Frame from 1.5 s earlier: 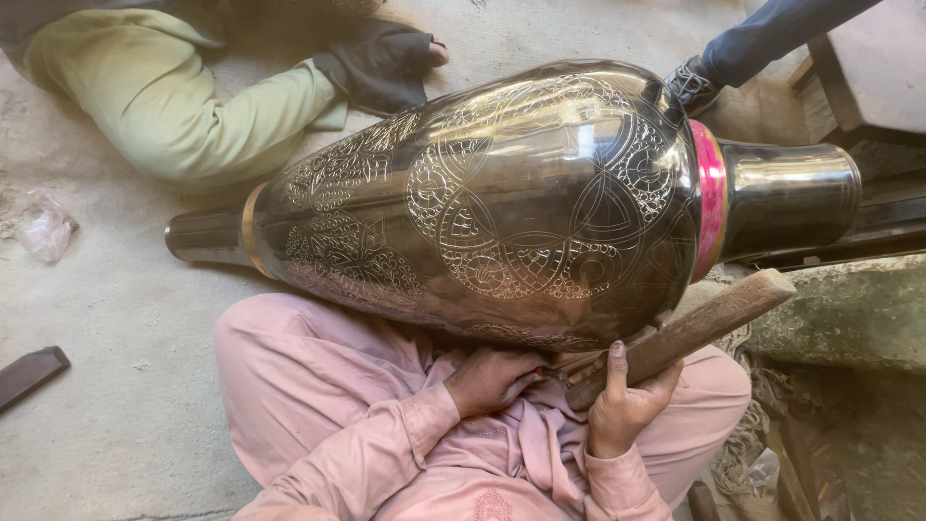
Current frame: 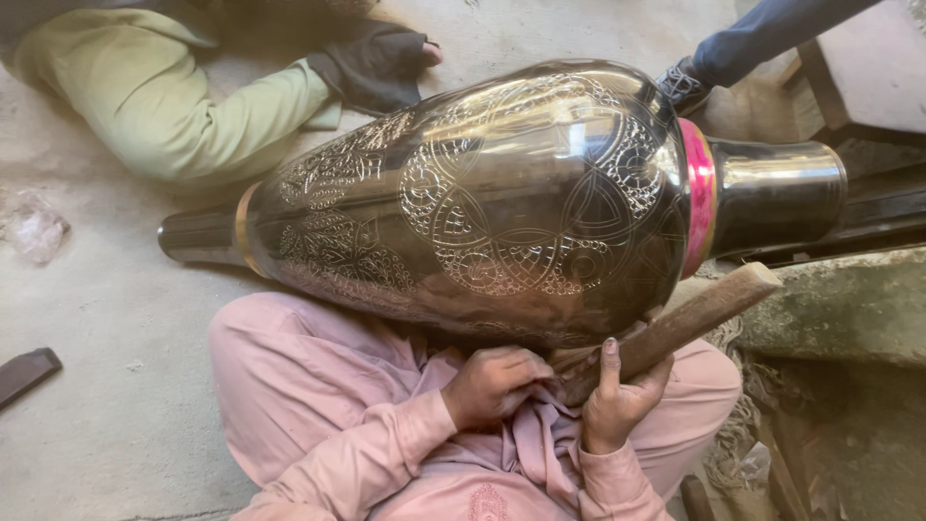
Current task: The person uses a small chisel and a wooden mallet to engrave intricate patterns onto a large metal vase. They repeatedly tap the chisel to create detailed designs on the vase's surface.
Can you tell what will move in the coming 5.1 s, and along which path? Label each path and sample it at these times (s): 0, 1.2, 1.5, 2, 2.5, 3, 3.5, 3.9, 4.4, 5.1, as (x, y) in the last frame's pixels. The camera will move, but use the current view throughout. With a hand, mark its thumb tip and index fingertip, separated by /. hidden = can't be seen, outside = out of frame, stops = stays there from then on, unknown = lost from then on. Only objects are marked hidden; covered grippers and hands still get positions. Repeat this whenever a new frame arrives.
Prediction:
wooden mallet stick: (671, 331) (717, 176) (728, 191) (781, 273) (814, 223) (755, 187) (809, 191) (834, 296) (804, 351) (795, 233)
small red-banded chisel: hidden (593, 196) (607, 196) (693, 247) (665, 204) (598, 191) (645, 193) (686, 235) (683, 275) (607, 194)
left hand: (548, 389)/(552, 373) (613, 217)/(601, 156) (621, 220)/(614, 158) (652, 254)/(700, 250) (640, 235)/(681, 189) (620, 222)/(597, 183) (632, 232)/(650, 177) (646, 256)/(702, 229) (638, 271)/(672, 273) (621, 226)/(615, 167)
right hand: (609, 345)/(649, 328) (846, 224)/(789, 172) (846, 236)/(818, 168) (768, 322)/(827, 278) (840, 294)/(876, 238) (878, 272)/(851, 187) (875, 289)/(884, 234) (802, 349)/(860, 314) (709, 368)/(775, 350) (785, 297)/(846, 251)

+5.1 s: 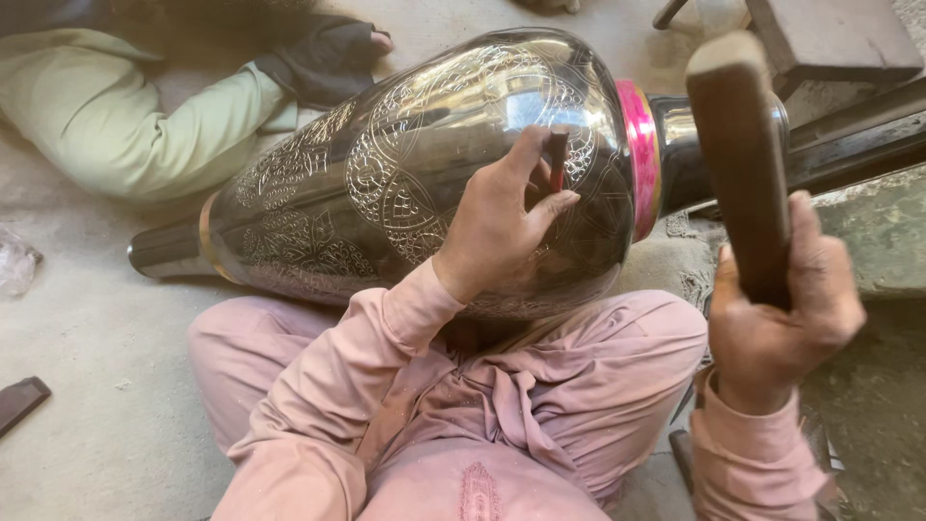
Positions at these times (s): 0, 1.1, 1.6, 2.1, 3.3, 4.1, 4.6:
wooden mallet stick: (744, 181) (805, 235) (691, 185) (739, 215) (709, 217) (728, 291) (747, 211)
small red-banded chisel: (558, 164) (635, 199) (568, 172) (615, 186) (577, 182) (634, 257) (588, 191)
left hand: (577, 194)/(561, 136) (590, 223)/(644, 194) (573, 209)/(573, 152) (596, 217)/(627, 174) (575, 214)/(583, 154) (599, 251)/(636, 253) (578, 224)/(597, 178)
right hand: (743, 245)/(791, 192) (733, 296)/(787, 256) (793, 265)/(779, 193) (799, 274)/(815, 223) (765, 278)/(762, 225) (679, 325)/(748, 309) (769, 287)/(787, 238)

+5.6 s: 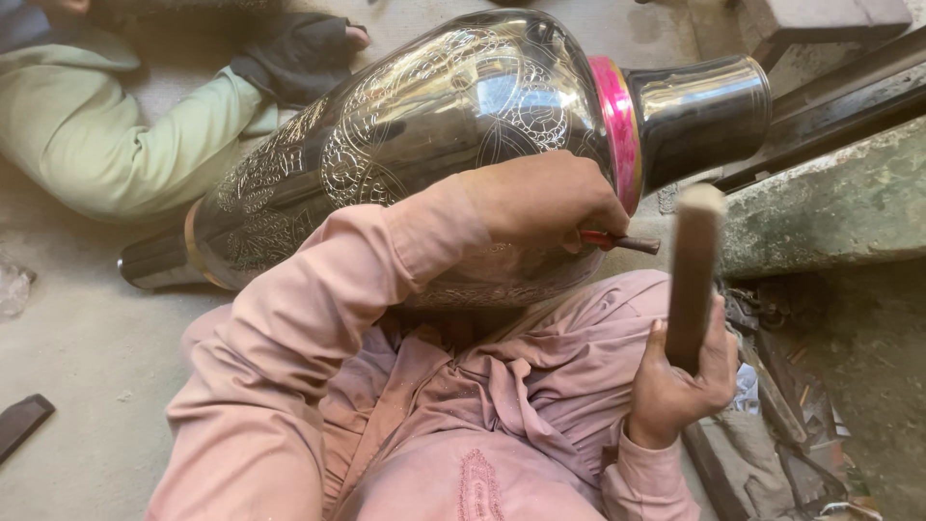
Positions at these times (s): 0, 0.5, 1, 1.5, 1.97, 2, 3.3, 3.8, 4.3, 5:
wooden mallet stick: (693, 287) (800, 331) (758, 250) (729, 264) (670, 296) (671, 297) (731, 154) (614, 96) (675, 148) (702, 223)
small red-banded chisel: (618, 242) (425, 222) (426, 260) (555, 165) (604, 239) (604, 238) (572, 157) (504, 165) (559, 159) (614, 195)
left hand: (577, 244)/(601, 237) (445, 240)/(403, 178) (449, 271)/(436, 250) (549, 213)/(575, 154) (551, 246)/(614, 231) (552, 248)/(616, 235) (560, 198)/(585, 145) (537, 189)/(510, 159) (558, 193)/(568, 136) (572, 223)/(630, 184)
right hand: (662, 328)/(718, 300) (691, 320)/(743, 301) (689, 282)/(713, 258) (651, 306)/(678, 292) (640, 331)/(699, 301) (643, 332)/(700, 303) (751, 218)/(779, 143) (740, 144)/(701, 51) (774, 191)/(767, 103) (693, 275)/(743, 220)

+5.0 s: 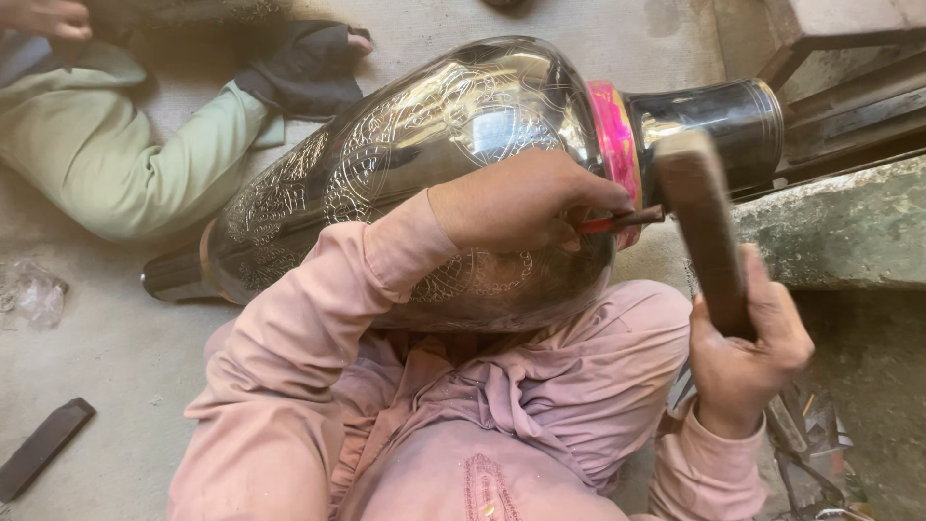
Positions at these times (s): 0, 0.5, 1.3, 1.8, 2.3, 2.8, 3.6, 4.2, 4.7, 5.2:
wooden mallet stick: (709, 243) (668, 243) (746, 143) (593, 181) (635, 130) (642, 191) (681, 196) (676, 277) (710, 277) (713, 235)
small red-banded chisel: (618, 221) (624, 211) (569, 176) (514, 204) (546, 170) (489, 223) (552, 191) (609, 251) (611, 221) (599, 204)
left hand: (576, 246)/(634, 212) (583, 235)/(627, 216) (571, 216)/(582, 152) (540, 209)/(514, 188) (562, 212)/(557, 146) (524, 227)/(489, 212) (554, 228)/(559, 167) (570, 257)/(583, 249) (562, 242)/(635, 218) (563, 235)/(623, 187)
right hand: (698, 294)/(750, 245) (671, 302)/(708, 245) (776, 215)/(797, 157) (710, 176)/(607, 136) (762, 198)/(717, 132) (736, 207)/(664, 157) (781, 258)/(761, 177) (660, 320)/(709, 288) (658, 316)/(722, 283) (686, 292)/(739, 248)

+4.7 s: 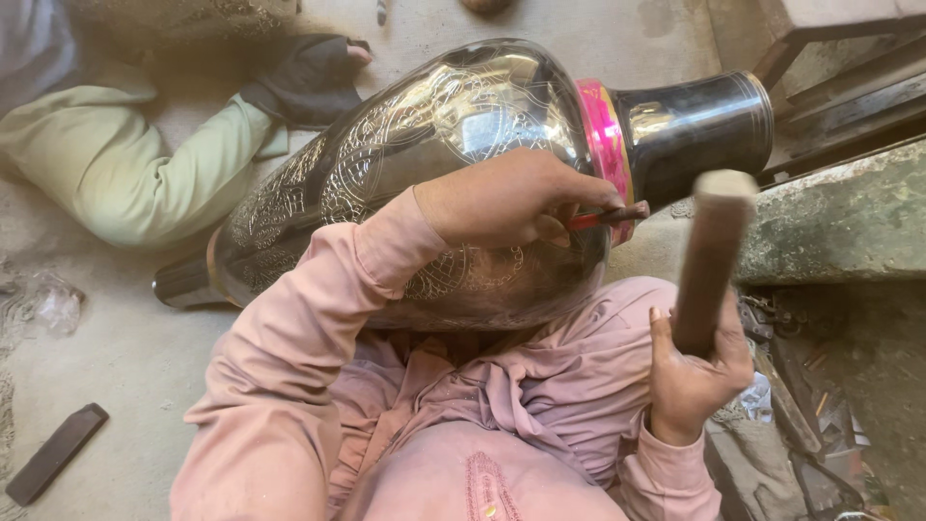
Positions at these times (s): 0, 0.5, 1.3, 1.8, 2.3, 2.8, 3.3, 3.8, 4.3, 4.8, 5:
wooden mallet stick: (709, 272) (710, 229) (603, 227) (596, 261) (685, 177) (691, 236) (654, 199) (634, 265) (614, 308) (643, 206) (711, 206)
small red-banded chisel: (605, 217) (592, 201) hidden hidden (571, 179) (616, 234) (501, 215) (495, 228) (490, 241) (524, 204) (567, 191)
left hand: (558, 240)/(628, 213) (559, 233)/(615, 183) (518, 224)/(498, 199) (522, 229)/(504, 211) (568, 212)/(584, 163) (581, 247)/(624, 231) (528, 224)/(502, 199) (511, 235)/(488, 208) (520, 241)/(483, 232) (545, 221)/(527, 182) (562, 228)/(574, 184)
right hand: (658, 312)/(722, 277) (685, 288)/(735, 241) (628, 230)/(605, 176) (619, 242)/(564, 200) (783, 229)/(767, 158) (698, 283)/(752, 242) (699, 249)/(725, 189) (630, 253)/(573, 210) (612, 282)/(536, 255) (748, 259)/(713, 198) (809, 274)/(797, 219)

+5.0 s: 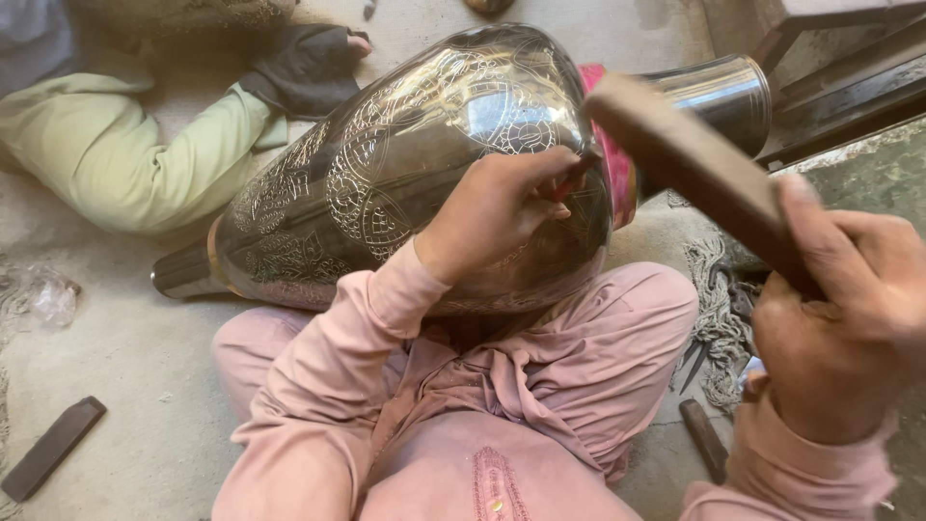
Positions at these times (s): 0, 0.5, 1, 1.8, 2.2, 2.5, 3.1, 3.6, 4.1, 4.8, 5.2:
wooden mallet stick: (712, 188) (697, 263) (700, 242) (638, 198) (637, 191) (644, 173) (627, 299) (632, 250) (640, 244) (630, 221) (629, 207)
small red-banded chisel: (570, 175) (612, 210) (615, 213) (509, 198) (522, 197) (531, 184) (493, 237) (475, 248) (454, 260) (438, 274) (469, 207)
left hand: (565, 212)/(577, 168) (566, 231)/(615, 216) (569, 231)/(622, 210) (534, 201)/(510, 172) (542, 208)/(522, 186) (548, 210)/(533, 174) (526, 242)/(496, 228) (520, 228)/(518, 210) (490, 252)/(460, 246) (466, 275)/(450, 257) (501, 215)/(473, 193)
right hand: (807, 253)/(796, 196) (696, 304)/(744, 271) (698, 290)/(739, 255) (702, 210)/(647, 160) (736, 214)/(679, 174) (755, 206)/(701, 153) (619, 297)/(568, 261) (692, 262)/(664, 229) (718, 254)/(706, 224) (602, 278)/(644, 239) (614, 272)/(652, 223)

